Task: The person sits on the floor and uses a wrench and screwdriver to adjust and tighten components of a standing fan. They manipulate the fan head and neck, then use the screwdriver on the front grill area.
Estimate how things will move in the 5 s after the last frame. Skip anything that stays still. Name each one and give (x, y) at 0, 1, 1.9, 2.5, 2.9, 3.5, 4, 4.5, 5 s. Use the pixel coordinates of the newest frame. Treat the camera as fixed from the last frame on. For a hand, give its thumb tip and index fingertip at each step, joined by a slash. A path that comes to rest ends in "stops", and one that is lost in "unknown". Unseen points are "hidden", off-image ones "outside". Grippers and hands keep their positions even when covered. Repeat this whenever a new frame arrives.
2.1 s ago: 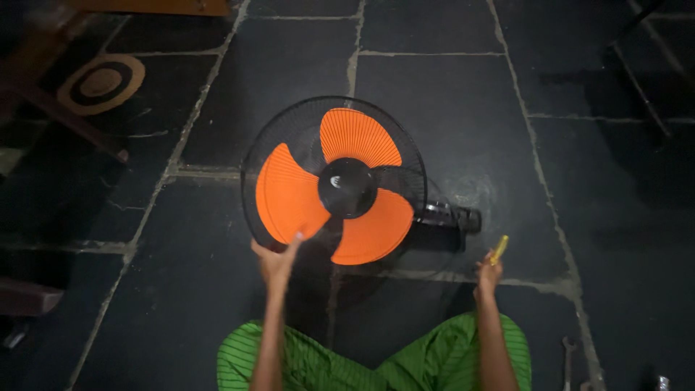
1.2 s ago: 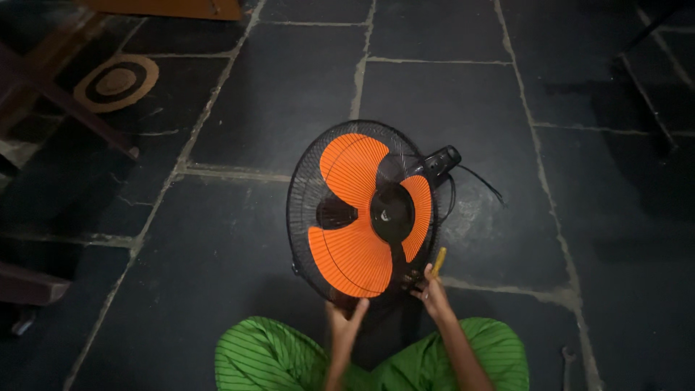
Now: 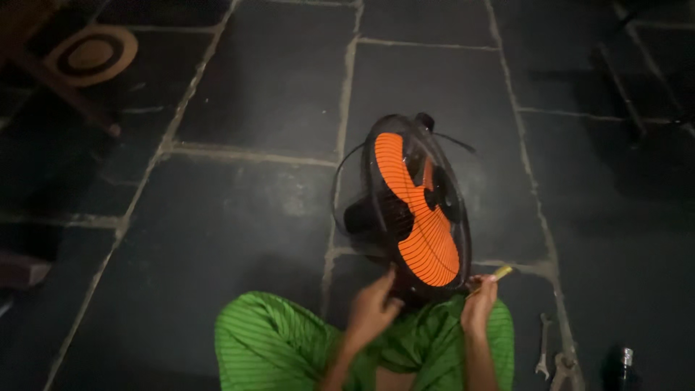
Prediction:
black fan with orange blades: (413, 206) (423, 219) (429, 257) (422, 260) (408, 259) (384, 258) (361, 268) (350, 273) (355, 271)
yellow-handled screwdriver: (497, 275) (512, 274) (547, 222) (533, 214) (484, 211) (411, 229) (378, 251) (367, 267) (504, 255)
left hand: (396, 297)/(389, 266) (373, 180)/(361, 160) (347, 277)/(347, 263) (346, 292)/(348, 278) (349, 305)/(349, 293) (336, 293)/(334, 284) (334, 234)/(322, 203) (349, 228)/(360, 228) (360, 231)/(366, 225)
right hand: (490, 273)/(481, 273) (488, 258)/(497, 272) (493, 230)/(538, 232) (483, 225)/(523, 222) (447, 236)/(483, 217) (395, 256)/(423, 226) (365, 279)/(388, 246) (367, 283)/(370, 261) (491, 265)/(491, 252)

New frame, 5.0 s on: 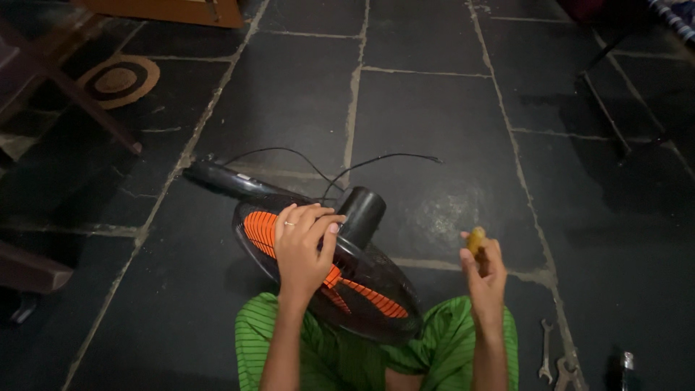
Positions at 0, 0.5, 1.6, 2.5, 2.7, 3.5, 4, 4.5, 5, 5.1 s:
black fan with orange blades: (329, 261) (332, 257) (337, 241) (338, 238) stops
yellow-handled screwdriver: (475, 241) (475, 263) (471, 305) (453, 308) stops
left hand: (331, 223)/(338, 218) (334, 223)/(341, 217) (319, 207)/(329, 202) stops
right hand: (463, 251)/(463, 239) (474, 262)/(489, 245) (474, 312)/(479, 299) (466, 317)/(456, 299) (467, 322)/(453, 301) (452, 319)/(443, 311) (446, 315)/(446, 304) (444, 318)/(441, 305) (438, 312)/(458, 313) (440, 316)/(454, 313)

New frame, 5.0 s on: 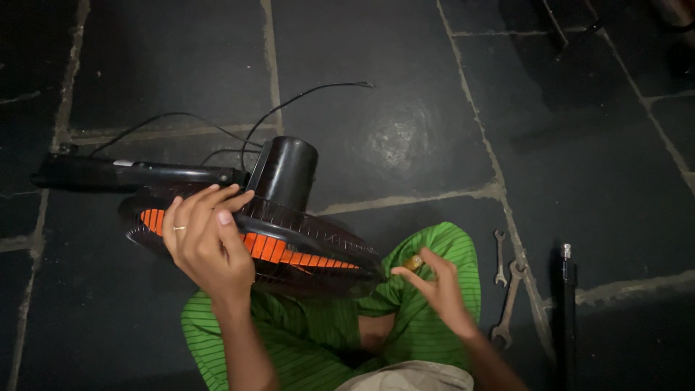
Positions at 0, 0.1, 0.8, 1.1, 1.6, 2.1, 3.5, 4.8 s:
black fan with orange blades: (261, 231) (261, 233) (262, 234) (262, 234) (263, 233) (263, 231) (270, 238) (262, 205)
yellow-handled screwdriver: (408, 265) (409, 268) (411, 264) (408, 262) (404, 265) (405, 265) (385, 300) (354, 286)
left hand: (222, 210)/(246, 194) (220, 209)/(245, 194) (215, 205)/(233, 190) (216, 205)/(234, 189) (217, 207)/(238, 189) (218, 207)/(239, 189) (260, 147)/(266, 153) (244, 90)/(258, 100)
right hand: (398, 272)/(417, 269) (400, 277)/(413, 270) (414, 275)/(398, 264) (412, 269)/(398, 262) (403, 270)/(400, 262) (395, 268)/(409, 265) (389, 294)/(383, 278) (355, 289)/(352, 283)

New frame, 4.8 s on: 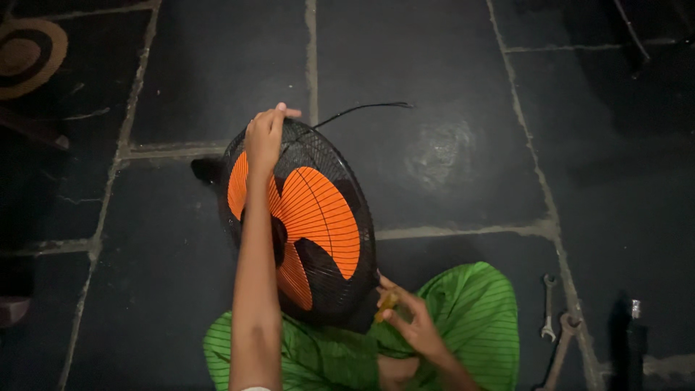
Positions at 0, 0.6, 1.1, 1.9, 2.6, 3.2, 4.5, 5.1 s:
black fan with orange blades: (295, 220) (293, 200) (300, 199) stops
yellow-handled screwdriver: (384, 308) (428, 226) (422, 240) (413, 245) (403, 242) (411, 242) stops
left hand: (282, 105)/(296, 113) (404, 311)/(405, 313) (384, 288)/(371, 280) (380, 289)/(379, 285) (382, 291)/(380, 287) (381, 291)/(380, 289) stops
right hand: (385, 312)/(382, 304) (439, 231)/(442, 210) (433, 236)/(428, 213) (420, 240)/(416, 214) (409, 238)/(403, 218) (413, 243)/(414, 225) (420, 232)/(419, 219) (415, 236)/(418, 219)

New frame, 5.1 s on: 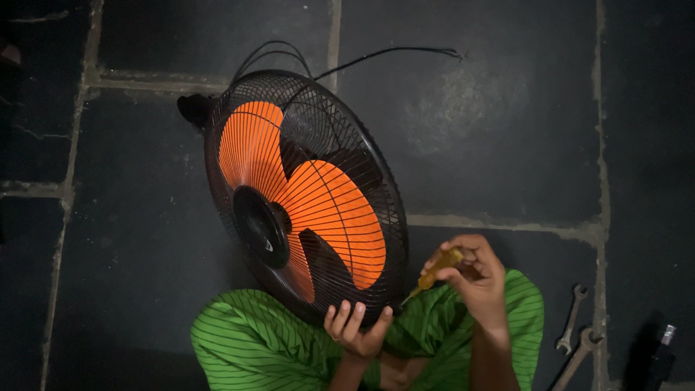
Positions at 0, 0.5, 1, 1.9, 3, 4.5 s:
right hand: (440, 271)/(446, 248) (439, 270)/(444, 246) (438, 266)/(447, 243) (441, 263)/(451, 240) (447, 265)/(434, 249) (436, 292)/(451, 273)

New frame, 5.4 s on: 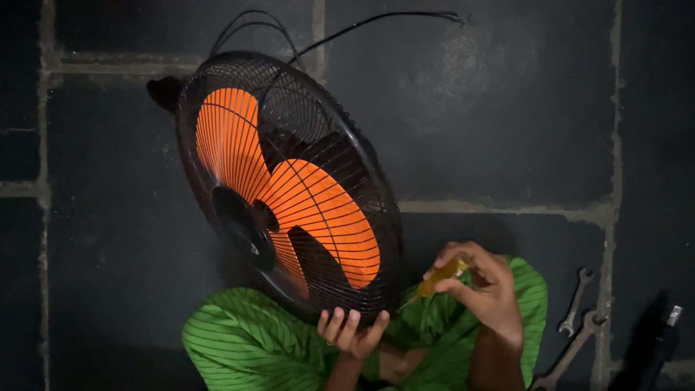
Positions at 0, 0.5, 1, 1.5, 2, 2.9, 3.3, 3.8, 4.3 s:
yellow-handled screwdriver: (434, 282) (430, 277) (428, 278) (424, 274) (422, 272) (426, 285) (427, 285) (428, 291) (433, 276)
right hand: (434, 286)/(440, 264) (431, 271)/(435, 251) (455, 268)/(432, 255) (447, 265)/(427, 251) (437, 262)/(423, 248) (429, 303)/(427, 267) (427, 295)/(420, 281) (420, 304)/(426, 285) (418, 281)/(435, 264)

